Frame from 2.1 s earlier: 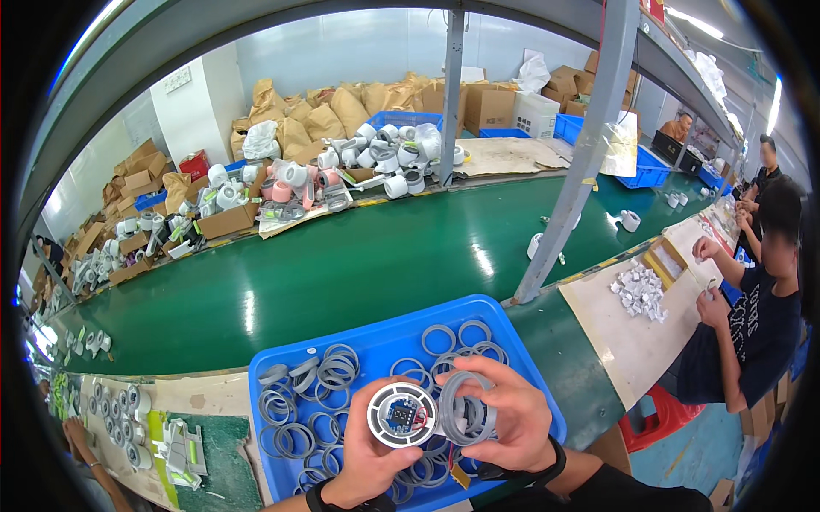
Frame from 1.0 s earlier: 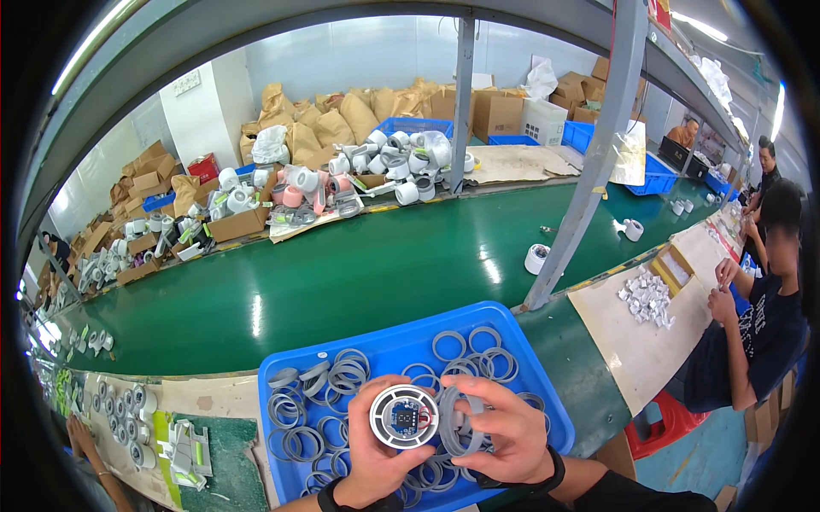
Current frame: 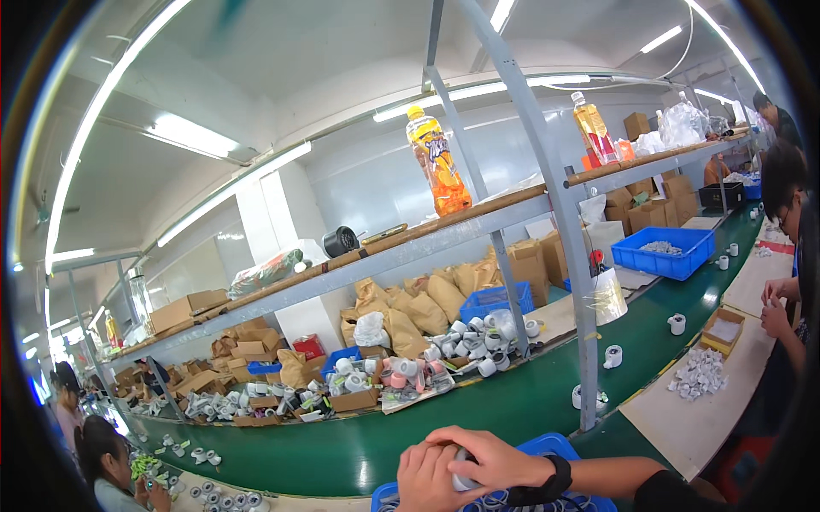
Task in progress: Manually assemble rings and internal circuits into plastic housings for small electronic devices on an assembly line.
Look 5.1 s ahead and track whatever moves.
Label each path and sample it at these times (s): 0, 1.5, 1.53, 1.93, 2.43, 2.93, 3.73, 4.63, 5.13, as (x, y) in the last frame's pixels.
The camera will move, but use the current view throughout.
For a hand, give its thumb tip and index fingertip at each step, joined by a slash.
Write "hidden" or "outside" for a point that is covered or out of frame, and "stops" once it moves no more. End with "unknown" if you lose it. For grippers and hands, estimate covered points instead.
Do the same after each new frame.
white plastic housing with circuit: (456, 471) (493, 435) (482, 438) (485, 436) (429, 444) stops
gray plastic ring: (464, 471) hidden hidden hidden (427, 442) stops
gray plastic ring: hidden hidden hidden hidden hidden (521, 447) (542, 385) (525, 390) (515, 393)
left hand: (486, 477)/(456, 444) (448, 462)/(437, 459) (444, 465)/(433, 461) (456, 462)/(442, 459) (454, 463)/(444, 455) (457, 463)/(448, 457) (456, 462)/(447, 460) (447, 466)/(441, 463) (442, 467)/(436, 466)
right hand: (450, 460)/(432, 440) (472, 444)/(468, 429) (467, 445)/(465, 429) (484, 450)/(471, 426) (500, 471)/(498, 468) (520, 439)/(514, 439) (545, 398)/(547, 398) (533, 407)/(531, 393) (520, 403)/(510, 392)

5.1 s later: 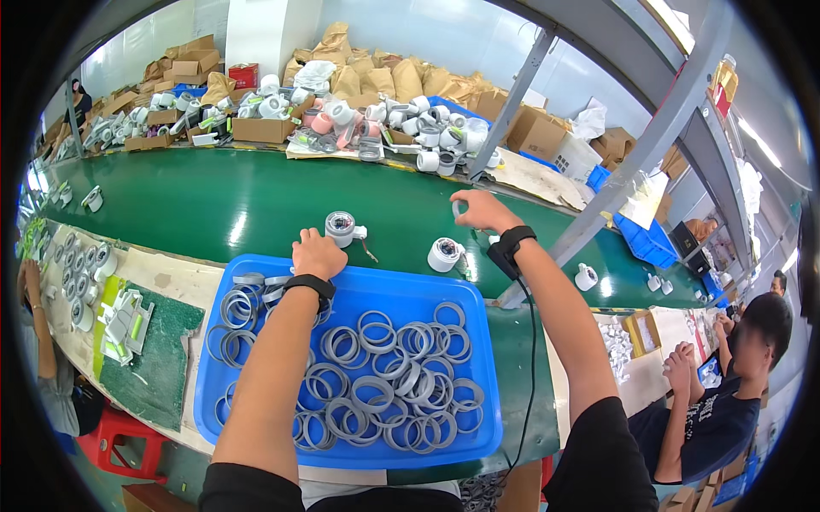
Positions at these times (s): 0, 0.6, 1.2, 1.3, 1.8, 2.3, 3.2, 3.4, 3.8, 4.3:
white plastic housing with circuit: (445, 255) (440, 253) (353, 276) (346, 297) (390, 285) (413, 281) (402, 271) (405, 276) (447, 316) (403, 223)
gray plastic ring: (459, 209) (438, 247) (387, 268) (423, 271) (483, 283) (500, 316) (454, 288) (409, 281) (442, 328) (396, 217)
left hand: (332, 252)/(325, 247) (353, 253)/(342, 254) (374, 320)/(355, 248) (369, 344)/(346, 264) (413, 346)/(383, 244) (432, 341)/(394, 230) (426, 327)/(383, 223) (410, 297)/(399, 235) (422, 337)/(457, 278) (383, 235)/(370, 213)
right hand: (458, 223)/(452, 203) (441, 268)/(431, 238) (368, 309)/(367, 229) (396, 324)/(386, 243) (472, 354)/(492, 237) (465, 377)/(526, 270) (436, 335)/(461, 280) (410, 321)/(417, 277) (453, 272)/(425, 245) (433, 262)/(430, 239)

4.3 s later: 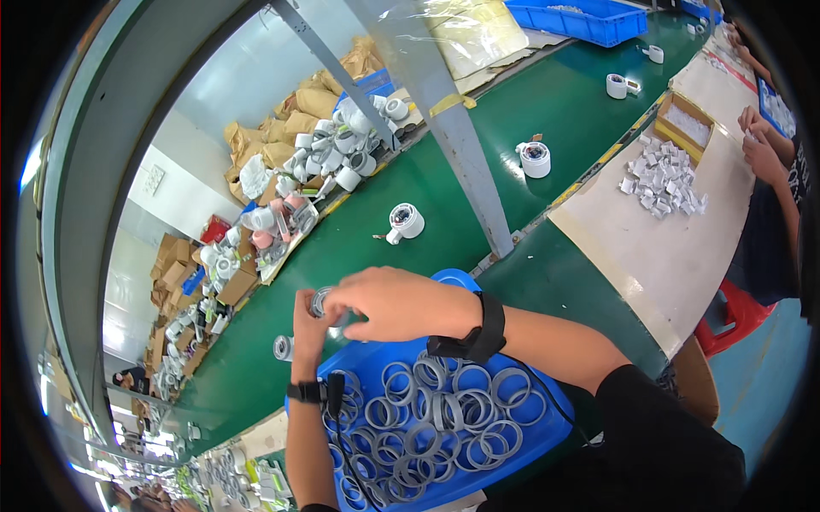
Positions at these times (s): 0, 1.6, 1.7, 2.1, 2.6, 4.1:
white plastic housing with circuit: (325, 305) (317, 440) (318, 442) (334, 485) (316, 484) (343, 430)
gray plastic ring: (320, 303) (354, 461) (357, 462) (373, 502) (362, 503) (358, 426)
left hand: (342, 306)/(322, 298) (340, 511)/(246, 419) (349, 507)/(242, 409) (393, 503)/(263, 443) outside/(228, 435) (310, 427)/(334, 370)
right hand: (351, 334)/(337, 313) (354, 478)/(261, 379) (353, 476)/(260, 381) (372, 506)/(268, 445) (370, 501)/(269, 458) (347, 459)/(322, 405)

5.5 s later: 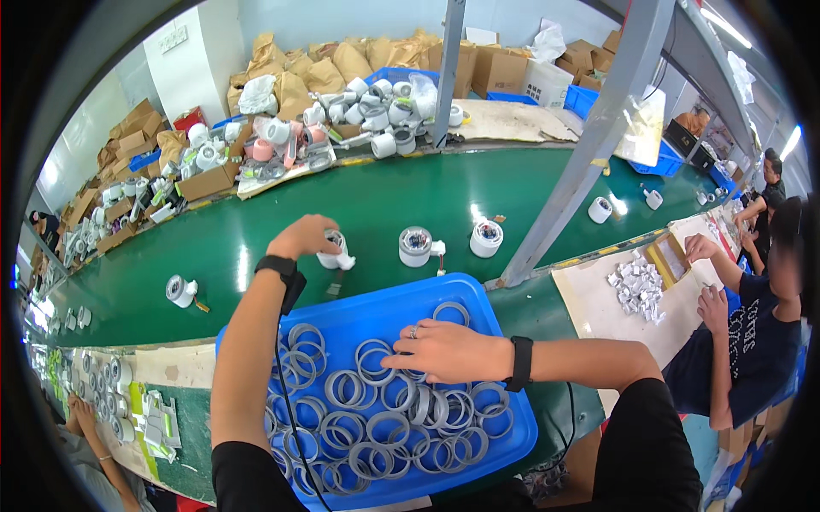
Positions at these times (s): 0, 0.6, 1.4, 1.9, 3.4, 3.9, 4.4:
white plastic housing with circuit: (332, 248) (307, 257) (379, 413) (389, 418) (574, 314) (584, 312) (584, 312)
white plastic housing with circuit: (487, 238) (487, 238) (487, 238) (487, 238) (487, 238) (487, 238) (402, 245)
gray plastic ring: hidden (428, 305) (487, 376) (479, 402) hidden hidden (511, 378)
left hand: (340, 252)/(341, 230) (313, 290)/(301, 234) (417, 461)/(363, 365) (414, 466)/(367, 366) (359, 464)/(352, 407) (416, 255)/(402, 238) (415, 261)/(409, 232)
right hand: (434, 379)/(392, 361) (441, 343)/(402, 273) (487, 440)/(489, 361) (475, 468)/(490, 388) (585, 329)/(577, 343) (626, 327)/(628, 302) (517, 410)/(497, 336)

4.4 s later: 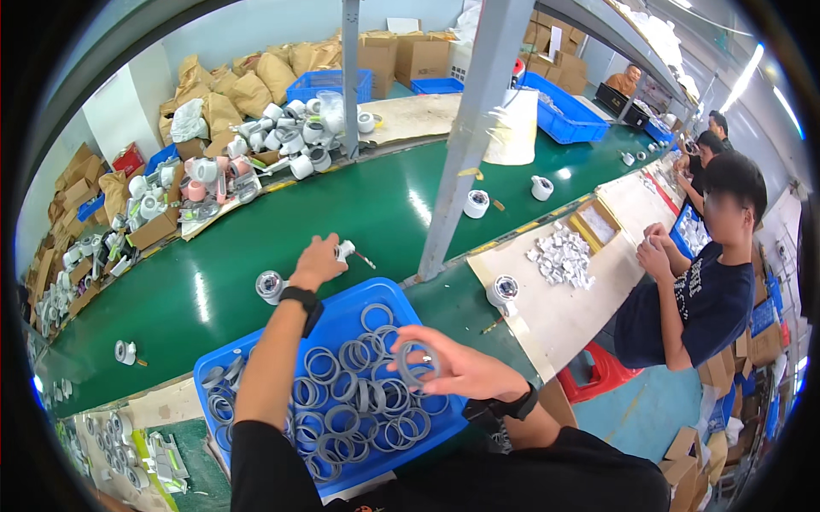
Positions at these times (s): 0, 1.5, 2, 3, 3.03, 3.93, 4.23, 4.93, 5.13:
white plastic housing with circuit: (336, 253) (298, 406) (306, 407) (354, 382) (365, 393) (318, 262) (272, 281) stops
gray plastic ring: (418, 364) (374, 403) (366, 407) (368, 381) (384, 394) (317, 254) (271, 276) stops
left hand: (342, 270)/(334, 245) (333, 438)/(295, 381) (342, 436)/(299, 381) (356, 409)/(340, 364) (331, 415)/(325, 368) (289, 266)/(272, 242) (264, 290)/(254, 262) (222, 432)/(196, 417) (234, 441)/(208, 427)
right hand: (427, 389)/(401, 331) (380, 446)/(362, 375) (372, 442)/(356, 384) (349, 407)/(320, 354) (338, 430)/(305, 363) (420, 313)/(420, 282) (468, 321)/(476, 291) (482, 304)/(492, 272) (465, 311)/(466, 282)

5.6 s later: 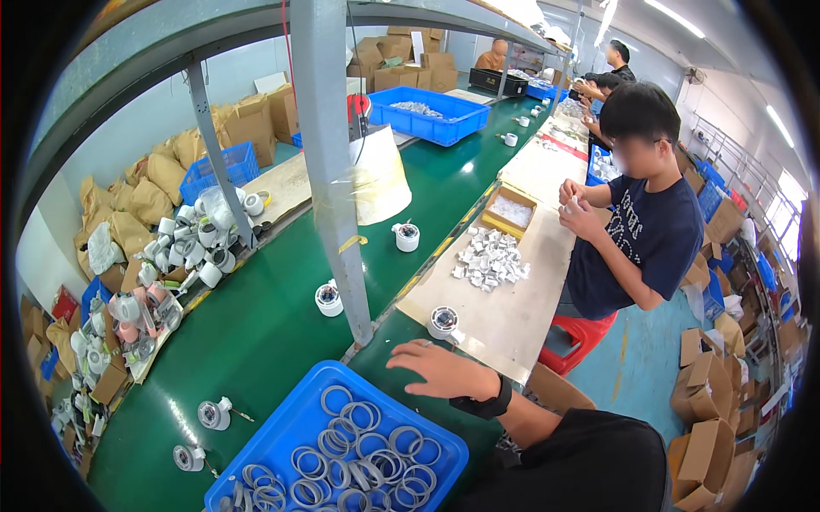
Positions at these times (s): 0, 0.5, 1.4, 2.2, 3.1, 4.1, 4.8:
white plastic housing with circuit: (443, 323) (444, 328) (543, 254) stops
white plastic housing with circuit: (329, 300) (329, 300) (329, 300) (329, 300) (329, 300) (228, 459) outside
gray plastic ring: hidden hidden hidden hidden hidden (412, 431) (375, 394)
left hand: outside outside outside outside (431, 490)/(419, 455) (220, 462)/(196, 423) outside
right hand: (410, 388)/(390, 362) (449, 338)/(438, 315) (535, 264)/(555, 247) (370, 423)/(339, 422) (405, 503)/(363, 474) (417, 453)/(388, 395) (405, 430)/(366, 342)

